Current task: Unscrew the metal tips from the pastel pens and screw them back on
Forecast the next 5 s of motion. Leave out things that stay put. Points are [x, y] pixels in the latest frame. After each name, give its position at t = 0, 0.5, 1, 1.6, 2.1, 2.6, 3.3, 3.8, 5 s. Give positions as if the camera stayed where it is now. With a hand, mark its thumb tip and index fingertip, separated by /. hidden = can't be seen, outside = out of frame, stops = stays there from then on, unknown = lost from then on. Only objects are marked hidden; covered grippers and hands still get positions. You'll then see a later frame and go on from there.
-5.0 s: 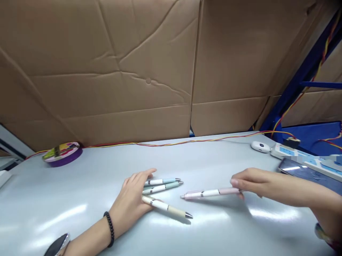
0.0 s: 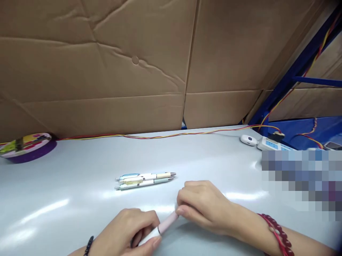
pink and white pen: [154, 235] [153, 232] [151, 230] [149, 237] [150, 232] [150, 225] [147, 228] [144, 225] [145, 212]
metal pen tip: hidden hidden [179, 204] [177, 209] [176, 203] [176, 203] [189, 178] hidden [189, 184]
left hand: [162, 233]/[150, 245] [163, 231]/[150, 242] [161, 230]/[150, 242] [154, 241]/[145, 248] [156, 237]/[149, 244] [149, 228]/[171, 211] [144, 229]/[170, 208] [147, 227]/[167, 203] [142, 186]/[149, 180]
right hand: [174, 207]/[182, 213] [178, 209]/[178, 215] [175, 210]/[172, 210] [175, 206]/[181, 217] [176, 205]/[176, 206] [171, 207]/[174, 204] [183, 181]/[186, 184] [185, 181]/[198, 187] unknown

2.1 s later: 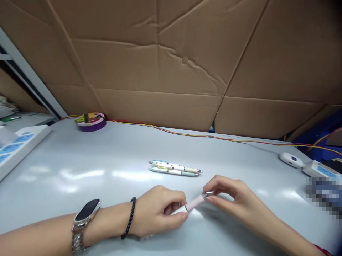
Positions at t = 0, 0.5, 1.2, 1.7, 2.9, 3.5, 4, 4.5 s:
pink and white pen: [181, 210] [183, 204] [180, 205] [175, 203] [172, 195] stops
pale yellow and white pen: [176, 167] [176, 167] [176, 167] [176, 167] [182, 167] [179, 171] [187, 182] [199, 224]
metal pen tip: [208, 194] [211, 192] [225, 176] hidden [216, 184] stops
metal pen tip: [200, 171] [200, 171] [200, 171] [200, 171] [201, 170] [199, 171] [218, 183] hidden
left hand: [185, 216]/[178, 220] [181, 207]/[204, 198] [174, 206]/[204, 195] [177, 206]/[198, 192] [174, 172]/[178, 169] [173, 170]/[176, 171] [170, 180]/[181, 183] [197, 227]/[191, 228]
right hand: [206, 197]/[205, 198] [205, 195]/[205, 195] [218, 177]/[218, 181] [212, 180]/[225, 190] unknown

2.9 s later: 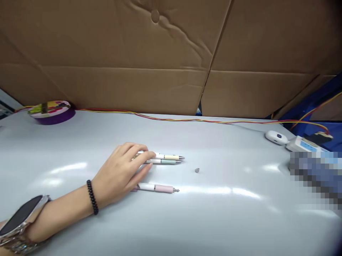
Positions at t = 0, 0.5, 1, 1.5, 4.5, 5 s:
pale yellow and white pen: [160, 156] [158, 161] [163, 173] [167, 223] [214, 232] [205, 254]
metal pen tip: [182, 158] [181, 159] [196, 171] hidden [229, 170] [227, 178]
left hand: [149, 164]/[155, 159] [149, 162]/[154, 162] [141, 174]/[152, 177] [162, 229]/[158, 228] unknown

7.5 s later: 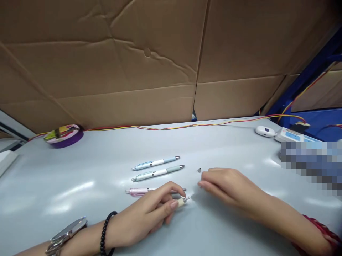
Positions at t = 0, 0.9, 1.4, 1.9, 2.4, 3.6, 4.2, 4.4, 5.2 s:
pale yellow and white pen: [175, 204] [171, 198] [160, 182] stops
mint green and white pen: [159, 173] [159, 173] [177, 168] [168, 228] [167, 226] [164, 233] [165, 187] [160, 176] [160, 176]
light blue and white pen: [157, 163] [157, 163] [157, 163] [157, 163] [157, 163] [157, 163] [157, 163] [157, 163] [202, 203]
metal pen tip: [182, 166] [182, 166] [188, 185] [196, 213] [194, 210] hidden [207, 184] stops
metal pen tip: [177, 158] [177, 158] [177, 158] [177, 158] [177, 158] [177, 158] [177, 158] [177, 158] [228, 175]
left hand: [183, 200]/[185, 201] [174, 200]/[173, 199] [164, 196]/[176, 200] [183, 236]/[172, 229] [177, 234]/[164, 231] [171, 240]/[192, 220] [165, 186]/[170, 189] [164, 196]/[178, 191] outside/[181, 241]
right hand: [199, 181]/[208, 193] [190, 165]/[187, 169] [202, 154]/[208, 167] [192, 228]/[193, 218] [190, 229]/[195, 217] [204, 182]/[216, 189] [206, 159]/[217, 169] [195, 156]/[192, 155] [226, 174]/[237, 197]

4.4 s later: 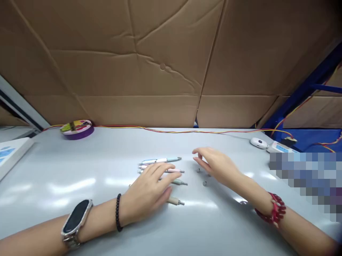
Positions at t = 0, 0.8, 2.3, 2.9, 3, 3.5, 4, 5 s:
light blue and white pen: [161, 160] [201, 194] [181, 214] [176, 217] [175, 217] [172, 222] [173, 217] [173, 213]
metal pen tip: [180, 158] [223, 174] [191, 214] [191, 211] [194, 210] [194, 207] [193, 204] [196, 202]
left hand: [169, 187]/[180, 184] [180, 229]/[183, 219] [176, 227]/[162, 221] [184, 224]/[163, 222] [186, 221]/[164, 223] [182, 227]/[168, 225] [183, 221]/[172, 226] [183, 217]/[168, 221]
right hand: [196, 157]/[193, 156] [222, 170]/[229, 190] [194, 206]/[191, 215] [197, 209]/[196, 212] [197, 212]/[195, 211] [193, 209]/[194, 209] [193, 203]/[193, 204] [195, 203]/[193, 201]

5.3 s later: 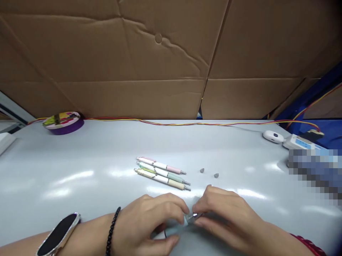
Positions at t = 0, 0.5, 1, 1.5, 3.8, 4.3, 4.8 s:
light blue and white pen: [168, 230] [163, 233] [167, 221] [155, 220] [171, 192] [165, 184] [165, 184]
metal pen tip: [196, 215] [193, 219] [214, 176] [210, 178] stops
left hand: [176, 237]/[182, 230] [165, 238]/[166, 246] [166, 224]/[172, 236] [165, 242]/[148, 241] [172, 196]/[173, 198] [168, 187]/[172, 171] [172, 184]/[170, 169]
right hand: [197, 222]/[194, 220] [195, 221]/[193, 227] [217, 177]/[210, 179] [216, 181]/[204, 176] unknown

